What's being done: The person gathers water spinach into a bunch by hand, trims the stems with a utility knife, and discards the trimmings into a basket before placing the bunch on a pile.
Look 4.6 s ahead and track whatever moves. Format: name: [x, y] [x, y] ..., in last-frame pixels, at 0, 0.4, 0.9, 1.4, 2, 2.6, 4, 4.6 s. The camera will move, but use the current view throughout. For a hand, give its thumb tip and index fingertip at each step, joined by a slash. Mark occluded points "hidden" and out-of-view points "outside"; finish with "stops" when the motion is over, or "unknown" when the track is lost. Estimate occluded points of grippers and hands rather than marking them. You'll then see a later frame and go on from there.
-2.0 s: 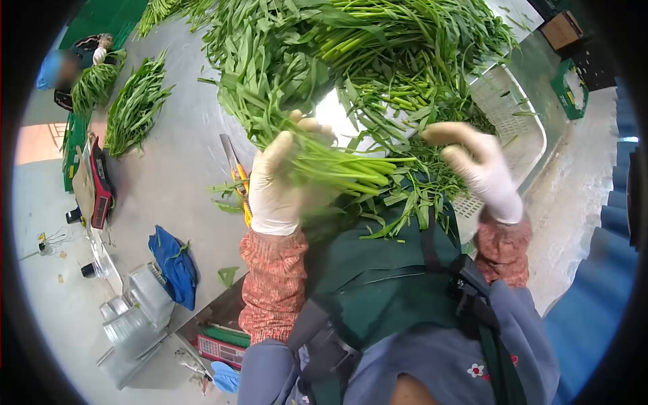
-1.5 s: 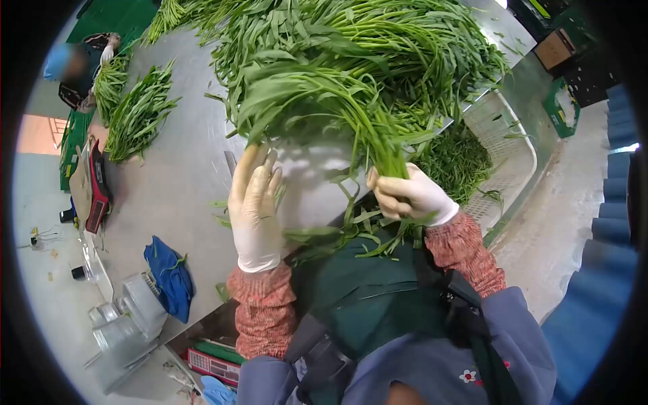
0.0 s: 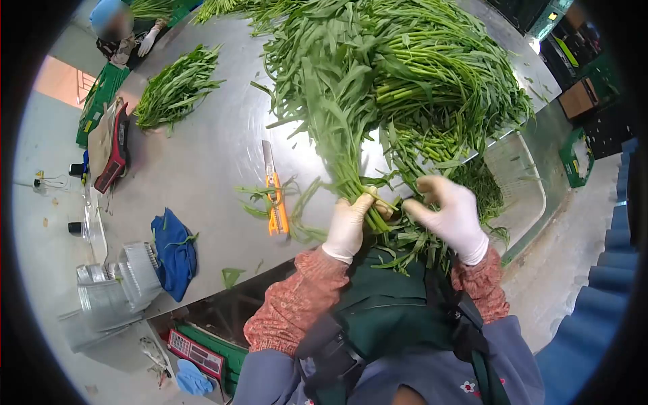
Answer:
bunch of water spinach: [339, 137] [352, 150] [355, 153] [342, 136] [304, 154] [314, 156] [306, 155] [312, 160]
left hand: [373, 190]/[380, 192] [381, 202]/[388, 195] [384, 206]/[386, 193] [374, 198]/[380, 195] [370, 198]/[380, 186] [367, 196]/[376, 194] [362, 201]/[369, 199] [370, 208]/[376, 205]
right hand: [408, 202]/[421, 180] [395, 170]/[391, 163] [395, 175]/[397, 168] [426, 175]/[420, 160] [457, 117]/[467, 82] [473, 118]/[477, 92] [458, 122]/[461, 100] [450, 95]/[441, 65]

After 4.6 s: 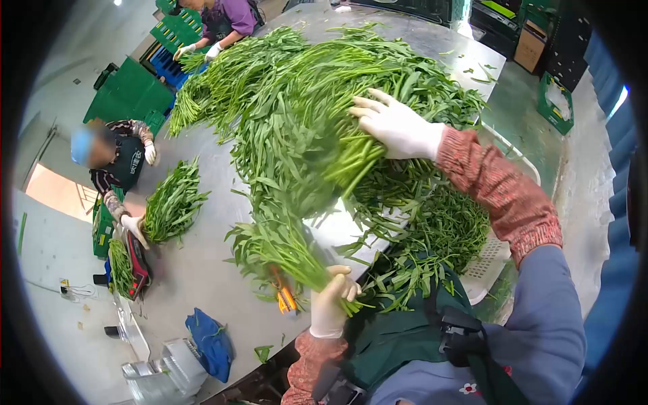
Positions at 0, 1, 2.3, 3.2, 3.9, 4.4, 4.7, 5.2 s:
bunch of water spinach: [283, 253] [282, 247] [281, 243] [303, 113] [273, 145] [345, 132] [351, 153] [355, 131]
bunch of water spinach: [354, 127] [384, 136] [381, 83] [504, 53] [559, 94] [566, 183] [570, 175] [543, 209]
left hand: [340, 275]/[346, 270] [332, 269]/[338, 264] [333, 267]/[339, 260] [365, 117]/[375, 119] [348, 141]/[353, 141] [444, 213]/[436, 200] [408, 257]/[403, 244] [453, 223]/[444, 208]
right hand: [384, 146]/[363, 123] [417, 183]/[382, 155] [422, 101]/[413, 67] [525, 8]/[520, 1] [574, 50]/[563, 38] unknown

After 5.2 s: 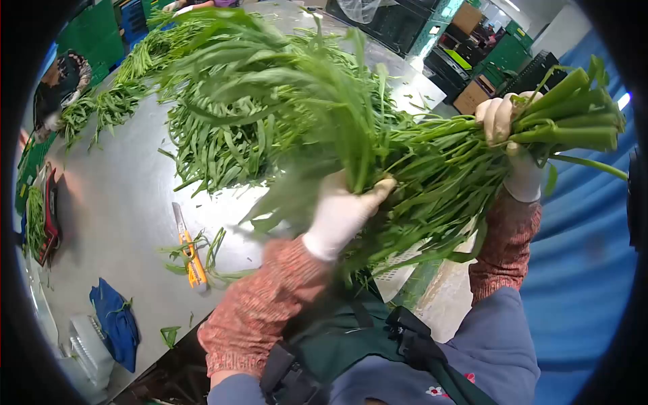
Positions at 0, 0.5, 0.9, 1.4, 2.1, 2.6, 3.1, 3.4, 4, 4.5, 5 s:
bunch of water spinach: [314, 96] [257, 142] [261, 191] [280, 193] [278, 198] [273, 173] [263, 198] [257, 193] [256, 185] [263, 174] [249, 163]
bunch of water spinach: [471, 157] [437, 147] hidden hidden hidden hidden hidden hidden hidden hidden hidden
left hand: [384, 188]/[376, 179] [298, 193]/[304, 189] [278, 228]/[296, 218] [300, 244]/[298, 227] [298, 249]/[295, 238] [299, 233]/[296, 216] [285, 230]/[289, 222] [283, 227]/[284, 217] [294, 229]/[294, 215] [307, 236]/[299, 213] [278, 173]/[318, 124]
right hand: [512, 144]/[517, 101] [422, 155]/[418, 146] [316, 209]/[289, 213] [318, 226]/[313, 213] [317, 247]/[313, 236] [310, 211]/[308, 191] [302, 245]/[299, 222] [303, 246]/[297, 214] [308, 233]/[305, 197] [295, 231]/[299, 189] [302, 212]/[301, 170]

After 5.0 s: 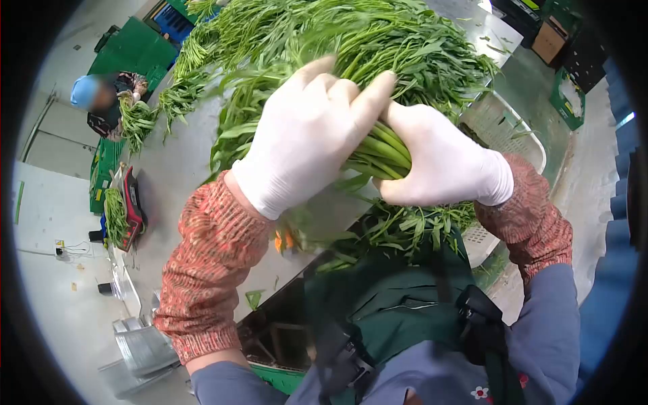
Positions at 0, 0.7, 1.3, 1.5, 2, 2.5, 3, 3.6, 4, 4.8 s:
bunch of water spinach: [314, 127] [157, 269] [333, 222] [376, 213] [403, 199] [269, 202] [174, 276] [228, 175] [361, 206] [338, 195]
orange utility knife: [283, 239] [265, 189] [440, 154] [460, 157] [484, 157] [447, 162] [473, 162] [389, 162] [335, 163] [335, 163]
left hand: [350, 133]/[382, 74] [105, 208]/[104, 188] [344, 165]/[354, 163] [412, 166]/[417, 159] [427, 156]/[421, 134] [226, 172]/[218, 137] [78, 274]/[76, 250] [185, 176]/[171, 155] [315, 189]/[313, 172] [306, 155]/[301, 141]
right hand: [378, 175]/[374, 128] [277, 224]/[269, 187] [430, 168]/[437, 147] [450, 174]/[460, 158] [473, 170]/[484, 165] [436, 177]/[428, 175] [462, 161]/[458, 157] outside [407, 171]/[384, 172] [400, 236]/[384, 213]

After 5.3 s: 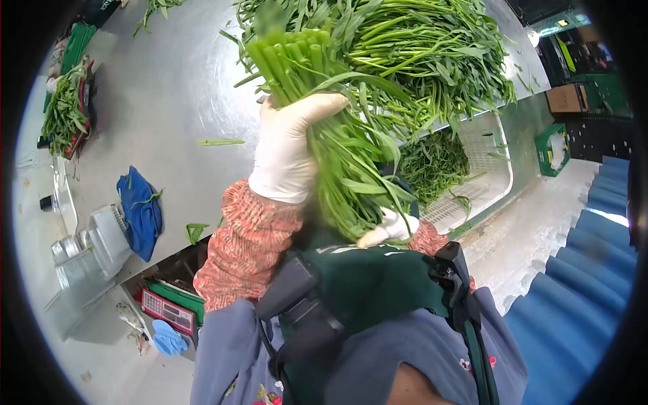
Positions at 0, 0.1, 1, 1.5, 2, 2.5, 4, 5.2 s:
bunch of water spinach: [334, 147] [333, 147] [420, 116] [541, 151] [511, 174] [504, 180] [493, 173] [526, 194]
left hand: [333, 98]/[331, 76] [331, 94]/[331, 75] [350, 111]/[323, 55] [384, 99]/[392, 84] [457, 108]/[465, 102] [466, 129]/[493, 108] [444, 89]/[469, 97] [432, 136]/[444, 136]
right hand: [355, 241]/[341, 195] [357, 244]/[340, 198] [450, 172]/[479, 125] [553, 210]/[586, 184] [556, 220]/[568, 185] [553, 213]/[578, 189] [536, 210]/[551, 179] [570, 231]/[574, 211]

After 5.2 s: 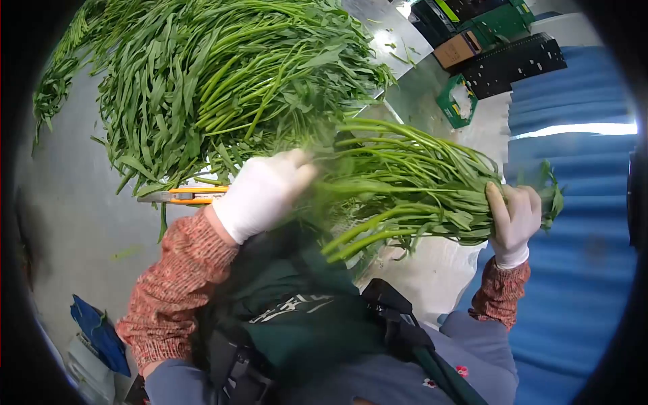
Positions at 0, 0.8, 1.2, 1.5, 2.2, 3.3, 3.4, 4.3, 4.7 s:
bunch of water spinach: [425, 187] [423, 190] [426, 187] [424, 210] [440, 193] [433, 171] [436, 168] [433, 175] [447, 169]
left hand: [293, 180]/[305, 174] [309, 144]/[311, 138] [276, 180]/[277, 161] [356, 201]/[369, 168] [277, 181]/[273, 171] [320, 170]/[330, 139] [334, 198]/[361, 159] [362, 180]/[356, 136] [288, 183]/[290, 170]
right hand: [495, 200]/[492, 181] [487, 199]/[487, 179] [495, 200]/[504, 188] [492, 206]/[498, 200] [504, 203]/[516, 192] [486, 189]/[512, 165] [484, 189]/[509, 164] [479, 200]/[508, 163] [487, 193]/[510, 163]

